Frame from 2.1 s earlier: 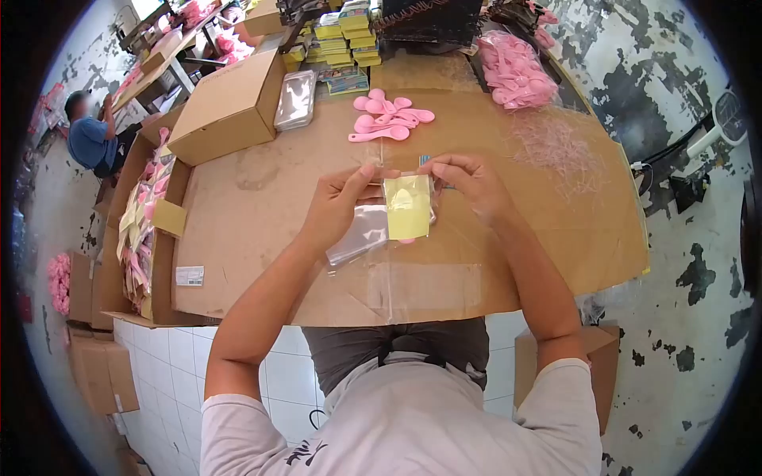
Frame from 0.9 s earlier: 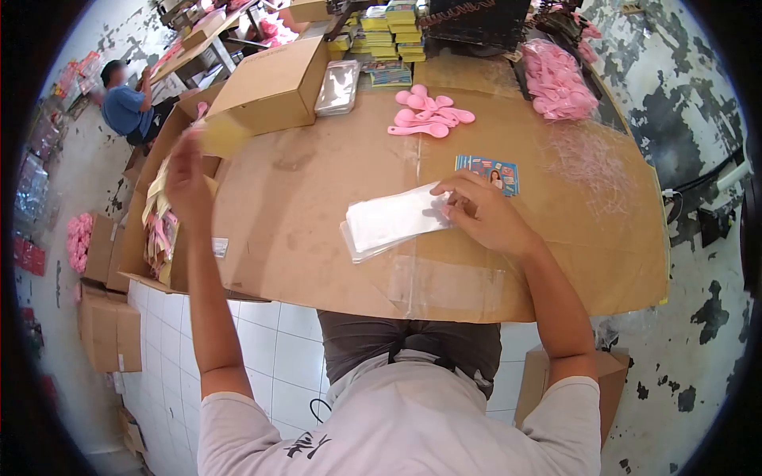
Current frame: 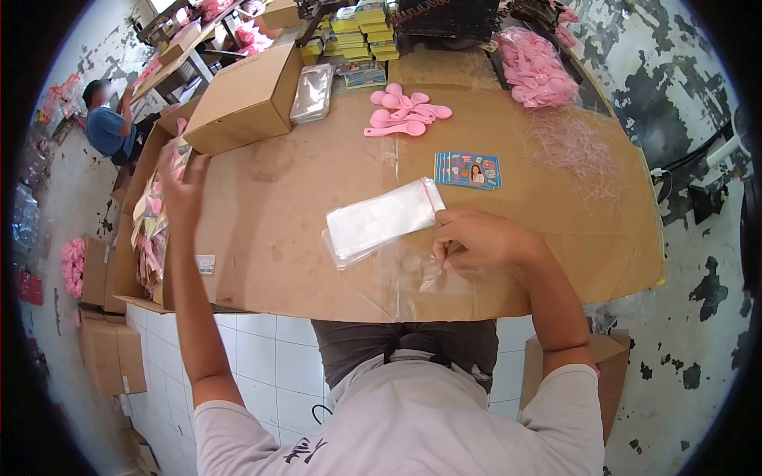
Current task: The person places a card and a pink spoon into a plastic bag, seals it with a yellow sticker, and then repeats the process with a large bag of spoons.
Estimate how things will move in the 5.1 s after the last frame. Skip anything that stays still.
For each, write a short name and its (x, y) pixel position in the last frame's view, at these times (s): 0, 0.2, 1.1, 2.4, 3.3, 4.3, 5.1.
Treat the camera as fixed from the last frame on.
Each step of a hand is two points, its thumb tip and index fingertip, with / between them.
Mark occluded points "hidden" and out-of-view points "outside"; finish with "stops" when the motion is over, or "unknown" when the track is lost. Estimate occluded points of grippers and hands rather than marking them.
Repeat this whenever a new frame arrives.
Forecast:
clear plastic bag: (438, 264) (435, 266) (382, 226) (376, 216) (387, 223) (396, 232) (391, 217)
blue picture card with yellow back: (475, 171) (475, 171) (467, 166) (391, 199) (402, 208) (406, 229) (407, 212)
pink plastic spoon: hidden hidden hidden hidden (440, 159) (435, 169) (402, 229)
left hand: (204, 158)/(178, 142) (372, 231)/(379, 181) (402, 183)/(406, 195) (393, 181)/(397, 176) (403, 186)/(411, 180) (410, 197)/(418, 196) (392, 192)/(406, 166)
right hand: (450, 268)/(447, 254) (440, 262)/(436, 250) (472, 162)/(471, 144) (416, 168)/(408, 168) (433, 152)/(429, 145) (445, 158)/(459, 129) (430, 183)/(427, 172)

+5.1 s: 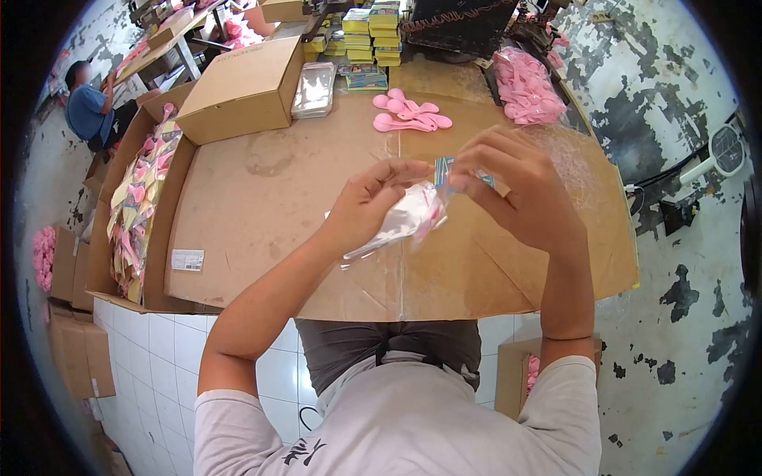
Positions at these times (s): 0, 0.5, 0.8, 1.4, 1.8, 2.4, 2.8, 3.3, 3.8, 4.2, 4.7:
clear plastic bag: (426, 214) (426, 234) (419, 239) (415, 225) (422, 218) (426, 214) (432, 218) (430, 218) (402, 199) hidden hidden
blue picture card with yellow back: (429, 212) (426, 235) (419, 241) (415, 226) (422, 218) (426, 212) (432, 216) (430, 215) (404, 197) hidden hidden
pink plastic spoon: (425, 227) (426, 251) (415, 253) (414, 242) (423, 234) (428, 227) (433, 232) (431, 232) (410, 218) hidden hidden
left hand: (412, 192)/(423, 169) (425, 202)/(433, 174) (419, 207)/(423, 174) (417, 191)/(424, 175) (412, 182)/(419, 168) (414, 186)/(421, 179) (412, 184)/(424, 185) (411, 190)/(421, 183) (385, 193)/(384, 184) (268, 151)/(269, 125) (402, 190)/(398, 187)
right hand: (463, 186)/(461, 175) (454, 170)/(457, 159) (434, 184)/(433, 170) (567, 157)/(561, 153) (500, 174)/(498, 156) (447, 187)/(441, 179) (460, 187)/(450, 190) (452, 196)/(445, 177) (460, 180)/(455, 167) (476, 172)/(479, 154) (478, 164)/(479, 159)

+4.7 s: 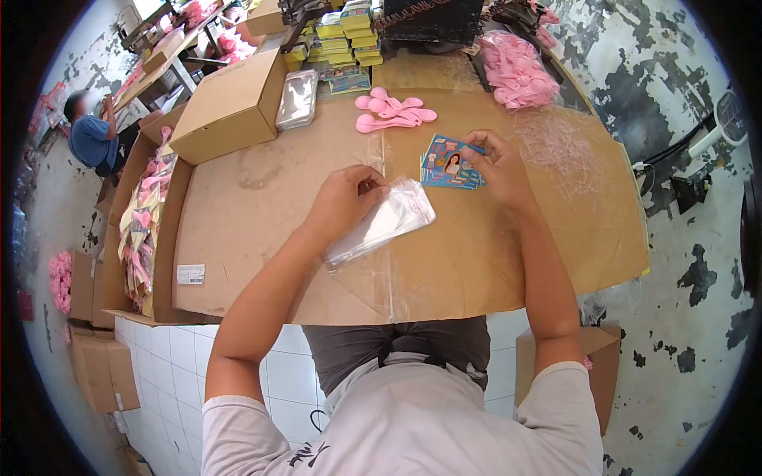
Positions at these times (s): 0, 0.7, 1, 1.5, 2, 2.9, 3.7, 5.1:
clear plastic bag: (381, 219) (360, 200) (366, 207) (367, 213) (349, 224) (369, 221) (359, 234) (375, 232)
blue picture card with yellow back: (455, 161) (438, 170) (433, 175) (397, 188) (377, 204) (384, 217) (382, 229) (396, 232)
pink plastic spoon: hidden hidden hidden hidden (396, 110) (426, 172) (386, 234) (394, 248)
left hand: (384, 191)/(381, 187) (374, 167)/(374, 150) (388, 180)/(387, 158) (387, 182)/(387, 159) (378, 175)/(381, 165) (393, 187)/(397, 175) (391, 194)/(405, 178) (396, 195)/(401, 170)
right hand: (461, 156)/(462, 150) (447, 161)/(445, 155) (443, 167)/(439, 155) (419, 176)/(417, 166) (405, 128)/(395, 113) (451, 148)/(449, 140) (413, 191)/(405, 183) (465, 143)/(469, 142)

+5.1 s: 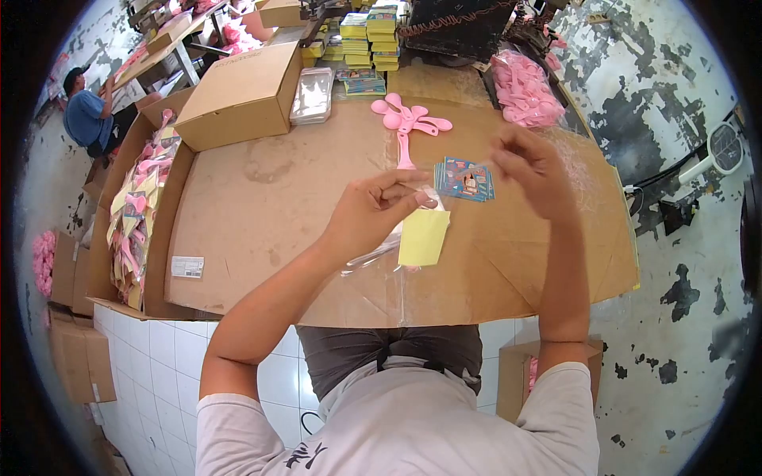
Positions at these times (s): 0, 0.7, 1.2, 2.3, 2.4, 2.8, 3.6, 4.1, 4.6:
clear plastic bag: (423, 234) (423, 222) (434, 216) (428, 215) (428, 213) (244, 148) hidden hidden hidden
blue picture card with yellow back: (423, 237) (423, 222) (434, 214) (427, 213) (427, 211) (238, 145) hidden hidden hidden
pink plastic spoon: (417, 252) (423, 238) (436, 229) (427, 232) (427, 229) (263, 152) hidden hidden hidden
clear plastic bag: hidden (388, 234) (388, 234) (388, 234) (388, 234) (388, 234) (400, 224) (377, 217) (396, 218)
blue picture card with yellow back: (468, 180) (468, 180) (468, 180) (468, 180) (468, 180) (469, 179) (457, 182) (427, 224) (453, 174)
left hand: (425, 201)/(428, 178) (414, 184)/(414, 165) (415, 189)/(419, 178) (408, 188)/(416, 177) (414, 182)/(421, 171) (218, 173)/(229, 153) (401, 199)/(398, 192) (378, 171)/(380, 163) (409, 186)/(402, 163)
right hand: (494, 158)/(496, 158) (469, 190)/(461, 172) (447, 187)/(440, 179) (443, 209)/(432, 183) (443, 209)/(432, 183) (476, 169)/(478, 155) (467, 178)/(462, 172) (440, 213)/(434, 204) (466, 169)/(462, 159)

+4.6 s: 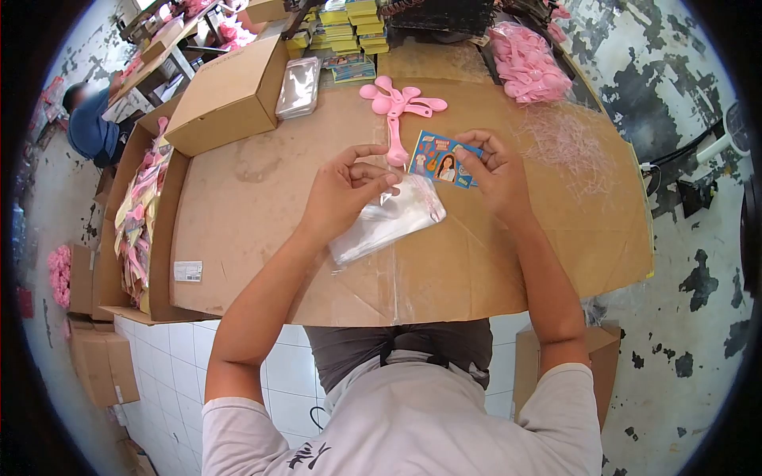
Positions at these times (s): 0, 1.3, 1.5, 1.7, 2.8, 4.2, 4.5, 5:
clear plastic bag: (381, 212) (374, 207) (380, 215) (390, 220) (423, 200) (397, 225) (402, 219) (407, 212)
blue picture card with yellow back: (444, 159) (383, 190) (391, 201) (399, 210) (429, 198) (398, 227) (403, 221) (407, 216)
pink plastic spoon: (395, 142) (415, 141) (438, 140) (444, 147) (423, 217) (393, 242) (400, 238) (405, 225)
left hand: (393, 176)/(387, 151) (383, 169)/(385, 151) (396, 180)/(396, 160) (408, 191)/(412, 171) (405, 205)/(413, 161) (397, 186)/(402, 157) (394, 176)/(403, 155) (382, 164)/(395, 159)
right hand: (458, 153)/(453, 142) (392, 121)/(399, 108) (437, 115)/(436, 96) (454, 125)/(461, 100) (452, 163)/(454, 151) (562, 139)/(555, 139) (585, 153)/(590, 130) (425, 191)/(421, 174)

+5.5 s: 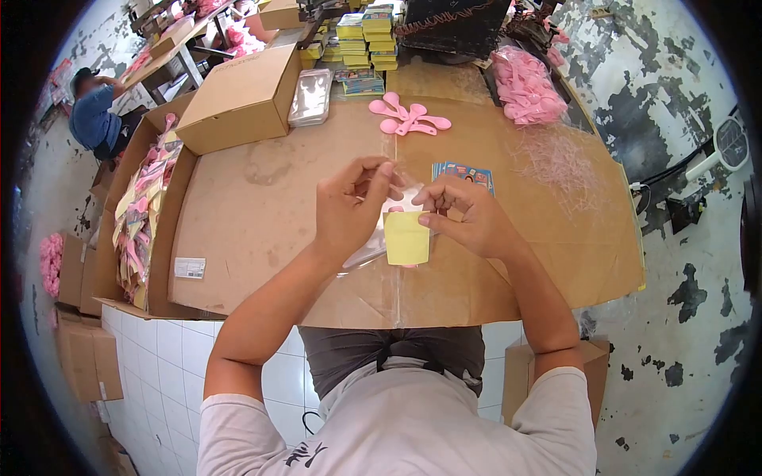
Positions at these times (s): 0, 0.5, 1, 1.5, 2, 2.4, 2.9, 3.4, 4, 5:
clear plastic bag: (406, 230) (421, 217) (425, 220) (427, 220) (409, 215) (136, 164) hidden hidden hidden hidden
blue picture card with yellow back: (407, 238) (421, 216) (425, 218) (428, 216) (408, 212) (136, 166) hidden hidden hidden hidden
pink plastic spoon: (405, 239) (420, 230) (424, 235) (427, 236) (412, 233) hidden hidden hidden hidden hidden
clear plastic bag: hidden hidden (397, 239) (397, 239) (397, 239) (397, 239) (409, 227) (392, 215) (405, 213) (385, 232)
blue picture card with yellow back: (468, 177) hidden hidden hidden hidden (466, 182) (466, 175) (432, 225) (448, 185) (398, 216)
left hand: (390, 173)/(390, 157) (410, 189)/(416, 180) (400, 182)/(414, 183) (406, 193)/(416, 181) (386, 206)/(389, 190) (177, 183)/(188, 160) (400, 203)/(394, 192) (384, 176)/(383, 174) (409, 189)/(403, 164) (409, 195)/(410, 181)
right hand: (425, 219)/(419, 205) (443, 194)/(437, 185) (453, 190)/(444, 189) (446, 196)/(439, 176) (453, 195)/(445, 178) (474, 176)/(479, 161) (477, 172)/(479, 164) (439, 218)/(435, 210) (458, 180)/(457, 162) (430, 119)/(427, 115)

